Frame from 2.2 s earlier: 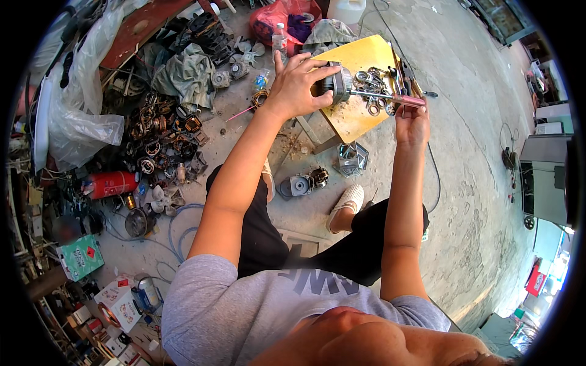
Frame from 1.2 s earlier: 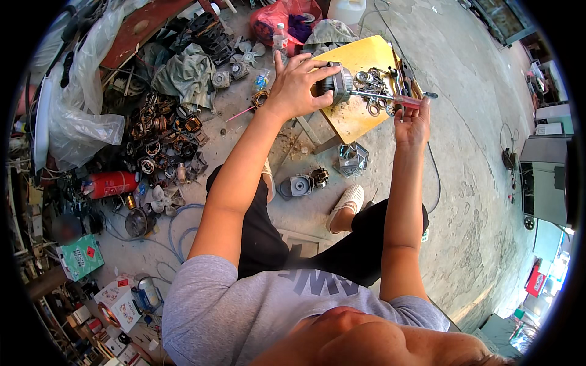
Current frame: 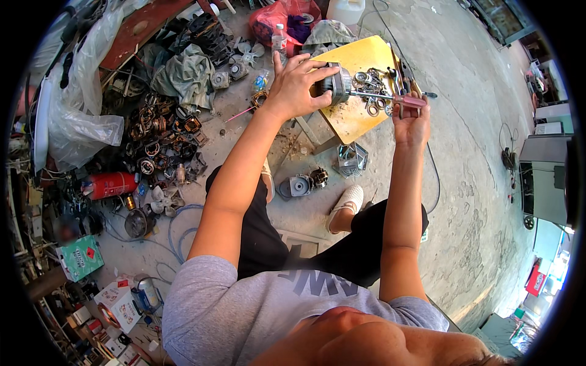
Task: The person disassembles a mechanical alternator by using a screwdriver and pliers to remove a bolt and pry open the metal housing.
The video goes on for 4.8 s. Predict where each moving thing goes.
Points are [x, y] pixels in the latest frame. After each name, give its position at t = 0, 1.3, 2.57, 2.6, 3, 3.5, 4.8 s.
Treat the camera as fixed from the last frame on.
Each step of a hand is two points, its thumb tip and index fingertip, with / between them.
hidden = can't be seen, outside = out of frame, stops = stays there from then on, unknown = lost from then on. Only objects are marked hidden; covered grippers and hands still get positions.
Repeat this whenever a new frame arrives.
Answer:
red-handled screwdriver: [396, 98] [397, 99] [397, 98] [397, 98] [386, 71] [190, 257] [373, 144]
right hand: [428, 103]/[424, 95] [429, 104]/[423, 98] [426, 100]/[425, 97] [427, 100]/[425, 97] [403, 87]/[400, 85] [212, 232]/[207, 223] [351, 81]/[352, 97]

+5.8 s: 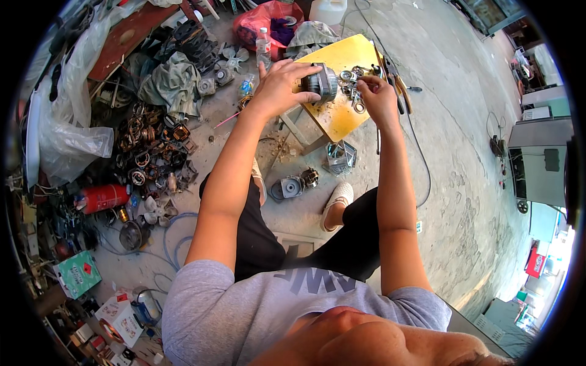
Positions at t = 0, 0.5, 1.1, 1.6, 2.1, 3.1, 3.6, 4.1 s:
grey metal alternator: [320, 82] [318, 81] [324, 82] [323, 80] [311, 70] [337, 76] stops
red-handled screwdriver: [378, 137] [359, 141] [382, 99] [389, 71] [338, 97] [338, 109] stops
left hand: [317, 99]/[318, 70] [316, 101]/[312, 64] [324, 105]/[311, 64] [329, 102]/[312, 63] [318, 68]/[310, 67] [339, 71]/[339, 72] [337, 71]/[338, 72] [334, 69]/[334, 70]
right hand: [356, 84]/[358, 83] [333, 95]/[333, 93] [392, 70]/[382, 73] [413, 77]/[397, 73] [336, 95]/[343, 93] [345, 79]/[337, 80] stops

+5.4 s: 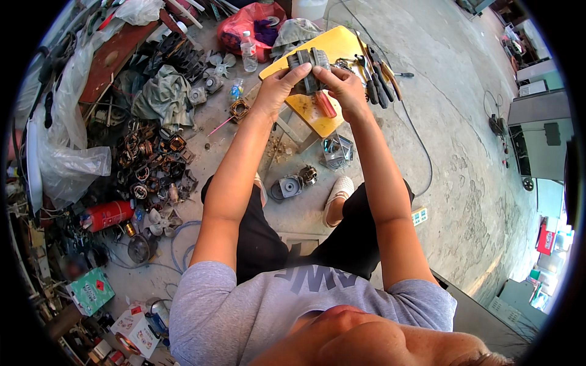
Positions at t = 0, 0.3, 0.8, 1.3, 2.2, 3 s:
grey metal alternator: [309, 70] [308, 73] [311, 79] [315, 75] [316, 76] [320, 75]
left hand: [308, 66]/[308, 65] [304, 69]/[307, 68] [311, 76]/[313, 74] [320, 79]/[317, 66] [318, 75]/[318, 68] [324, 100]/[310, 63]
right hand: [314, 70]/[318, 72] [315, 74]/[315, 78] [314, 85]/[311, 76] [315, 90]/[317, 69] [321, 81]/[321, 73] [336, 68]/[328, 72]

